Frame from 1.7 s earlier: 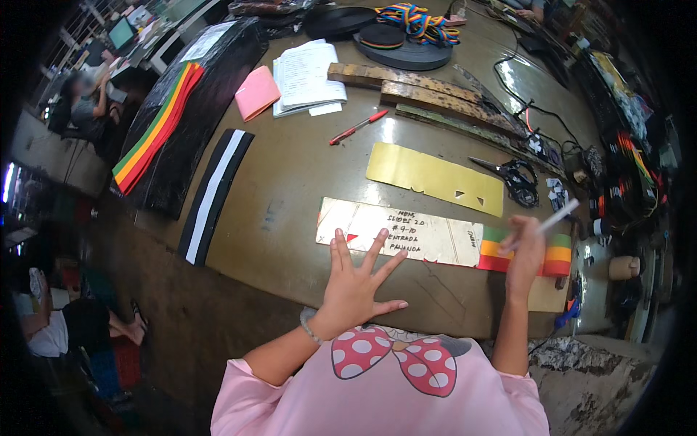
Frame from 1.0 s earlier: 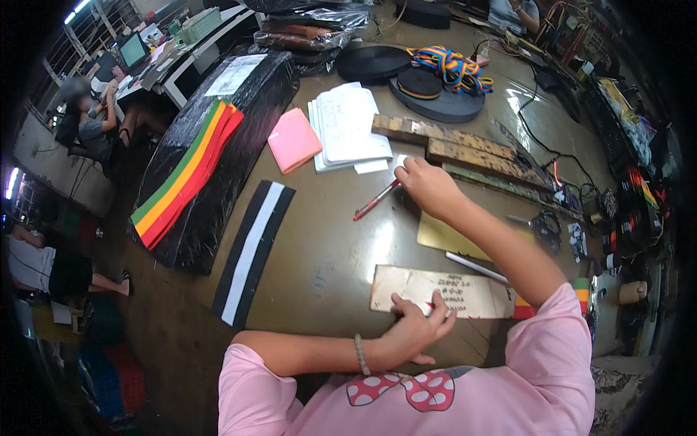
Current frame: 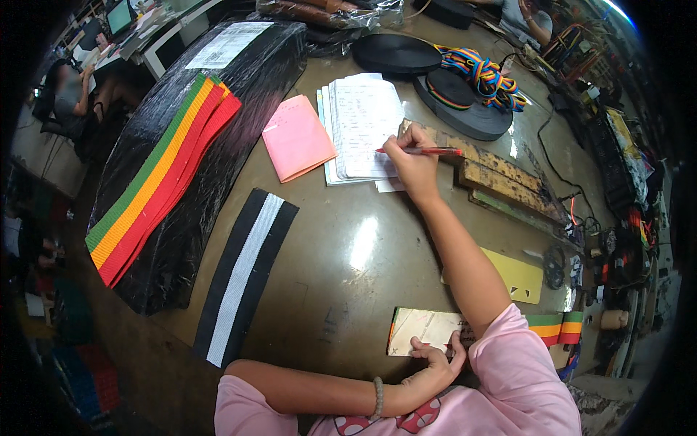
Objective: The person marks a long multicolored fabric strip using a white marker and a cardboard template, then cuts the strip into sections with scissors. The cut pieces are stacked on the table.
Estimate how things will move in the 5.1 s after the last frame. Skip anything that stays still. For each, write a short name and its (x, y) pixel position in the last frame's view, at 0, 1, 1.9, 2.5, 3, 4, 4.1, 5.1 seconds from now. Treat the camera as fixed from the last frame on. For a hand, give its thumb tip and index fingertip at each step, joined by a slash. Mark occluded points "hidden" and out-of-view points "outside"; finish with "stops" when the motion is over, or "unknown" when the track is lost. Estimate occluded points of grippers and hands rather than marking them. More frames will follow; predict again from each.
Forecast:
red pen: (420, 150) (406, 152) (403, 157) (408, 154) (414, 156) (412, 158) (414, 156) (418, 153)
right hand: (386, 138)/(399, 151) (370, 141)/(385, 155) (370, 146)/(387, 160) (372, 144)/(389, 156) (374, 139)/(390, 156) (377, 145)/(390, 157) (378, 145)/(390, 158) (383, 146)/(398, 155)

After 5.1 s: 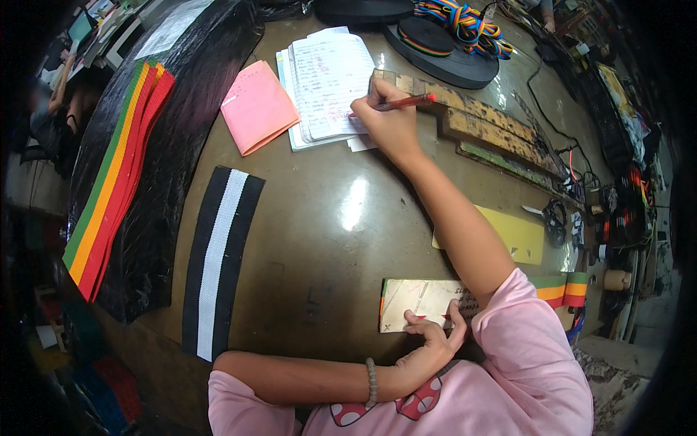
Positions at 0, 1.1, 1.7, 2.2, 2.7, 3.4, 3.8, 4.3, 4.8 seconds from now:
white marker pencil: hidden (569, 284) (464, 322) (504, 297) (482, 325) (507, 333) (513, 334) (532, 311) (537, 279)
red pen: (394, 105) (363, 150) stops
left hand: (418, 324)/(451, 313) (450, 357)/(458, 307) (448, 351)/(445, 303) (454, 352)/(455, 308) (450, 352)/(451, 310) (445, 353)/(455, 310) (442, 354)/(451, 310) (447, 307)/(447, 289) (453, 296)/(484, 276)
right hand: (355, 101)/(373, 110) (548, 264)/(547, 270) (426, 307)/(440, 315) (469, 277)/(473, 282) (448, 306)/(458, 315) (481, 309)/(487, 323) (490, 309)/(496, 324) (514, 287)/(511, 303) (523, 266)/(524, 279)

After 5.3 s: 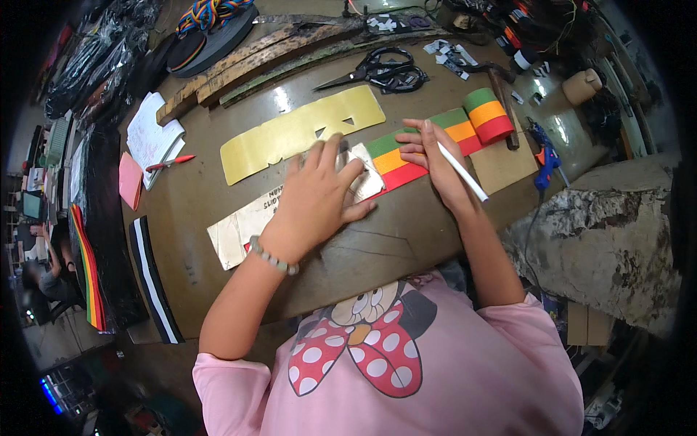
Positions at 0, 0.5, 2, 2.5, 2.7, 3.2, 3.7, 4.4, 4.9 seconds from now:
white marker pencil: (455, 165) (456, 235) (401, 184) (426, 173) (425, 174) (410, 228) (401, 243) (477, 147) (435, 179)
cardboard template with handwriting and yellow back: (297, 203) (468, 97) (341, 190) (345, 188) stops
long green, yellow and red fabric strip with rolled end: (396, 160) (396, 160) (267, 239) stops
left hand: (361, 200)/(350, 171) (365, 136)/(307, 72) (297, 251)/(285, 222) (297, 249)/(287, 223) (296, 250)/(287, 224) (309, 232)/(298, 227) (322, 227)/(338, 195) (340, 215)/(345, 195) (347, 210)/(366, 179)
right hand: (429, 119)/(407, 126) (390, 185)/(394, 111) (381, 203)/(373, 168) (403, 186)/(396, 152) (401, 184)/(393, 151) (357, 219)/(363, 215) (350, 219)/(371, 221) (421, 131)/(436, 145) (385, 167)/(407, 177)

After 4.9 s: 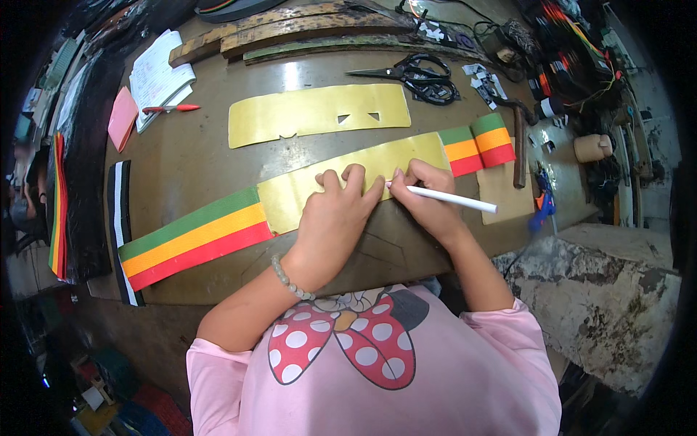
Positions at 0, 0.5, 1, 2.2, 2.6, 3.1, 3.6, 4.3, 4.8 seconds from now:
white marker pencil: (442, 196) (469, 177) (486, 132) (459, 210) (351, 219) (416, 184) (408, 189) (442, 189) (474, 204)
cardboard template with handwriting and yellow back: (354, 180) (354, 180) (354, 180) (519, 89) (256, 216) (346, 138) (329, 170) (341, 169) (340, 168)
long green, yellow and red fabric strip with rolled end: (254, 215) (254, 215) (254, 215) (254, 215) (407, 169) (248, 195) (186, 217) (196, 211) (196, 211)
left hand: (348, 205)/(374, 178) (375, 195)/(392, 170) (399, 196)/(408, 168) (481, 168)/(429, 61) (321, 190)/(314, 153) (184, 206)/(183, 196) (273, 222)/(267, 181) (287, 227)/(286, 196) (373, 247)/(359, 191)
right hand: (397, 171)/(415, 187) (426, 166)/(441, 177) (448, 122)/(463, 135) (430, 162)/(443, 103) (321, 217)/(343, 182) (401, 183)/(411, 154) (386, 198)/(385, 156) (421, 183)/(423, 154) (425, 152)/(415, 133)

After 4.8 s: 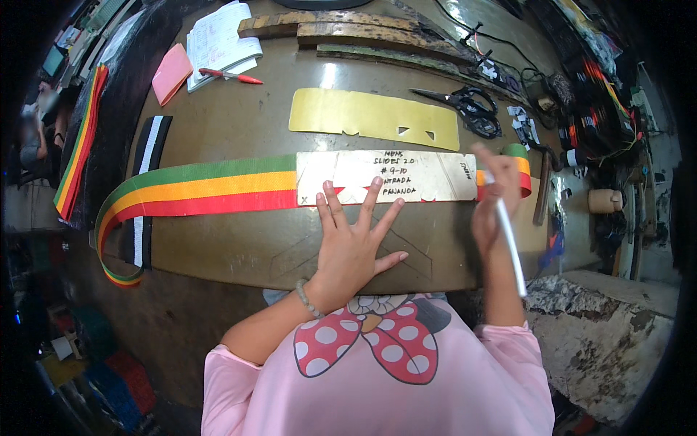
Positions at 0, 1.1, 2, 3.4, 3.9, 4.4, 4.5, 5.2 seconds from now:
white marker pencil: (506, 229) (386, 158) (387, 180) (393, 214) (398, 200) (394, 195) (389, 194) (371, 213)
left hand: (403, 255)/(401, 200) (407, 252)/(397, 204) (389, 189)/(395, 161) (401, 206)/(413, 170) (399, 202)/(392, 186) (388, 199)/(386, 185) (383, 196)/(382, 182) (384, 205)/(372, 185)
right hand: (476, 176)/(465, 158) (336, 172)/(358, 181) (390, 273)/(399, 239) (400, 193)/(416, 179) (425, 193)/(408, 178) (406, 200)/(418, 200) (404, 202)/(420, 202) (391, 199)/(381, 180)

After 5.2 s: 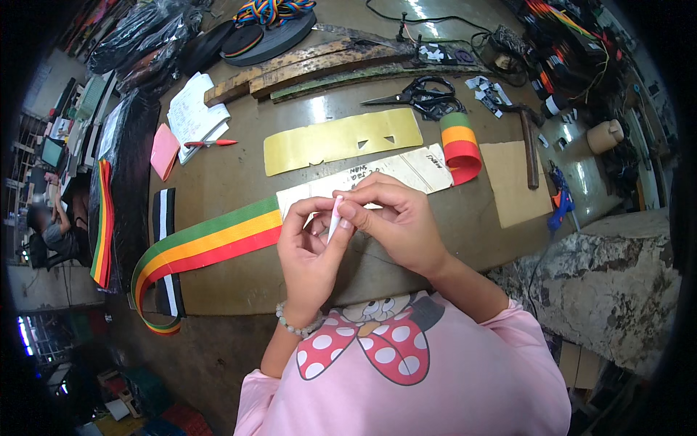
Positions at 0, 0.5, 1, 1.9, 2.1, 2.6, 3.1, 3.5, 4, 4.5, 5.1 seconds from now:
white marker pencil: (332, 229) (328, 246) (319, 251) (307, 257) (300, 256) (282, 256) (277, 260) (267, 256) (276, 272) (224, 280) (302, 267)
thin pink paper peel: hidden (338, 209) (331, 206) (336, 208) (332, 207) (327, 210) (318, 207) (319, 202) (449, 217) hidden hidden
left hand: (345, 219)/(330, 205) (329, 220)/(327, 206) (313, 215)/(316, 200) (289, 211)/(300, 216) (278, 211)/(284, 212) (250, 214)/(269, 213) (235, 210)/(254, 208) (227, 215)/(246, 209) (301, 270)/(292, 261) (237, 260)/(236, 256) (274, 229)/(302, 219)
right hand: (341, 213)/(331, 199) (353, 212)/(344, 204) (353, 211)/(345, 204) (375, 208)/(370, 203) (379, 206)/(374, 201) (383, 206)/(380, 202) (384, 205)/(381, 201) (393, 198)/(389, 193) (453, 217)/(445, 205) (294, 297)/(280, 264) (502, 269)/(517, 247)

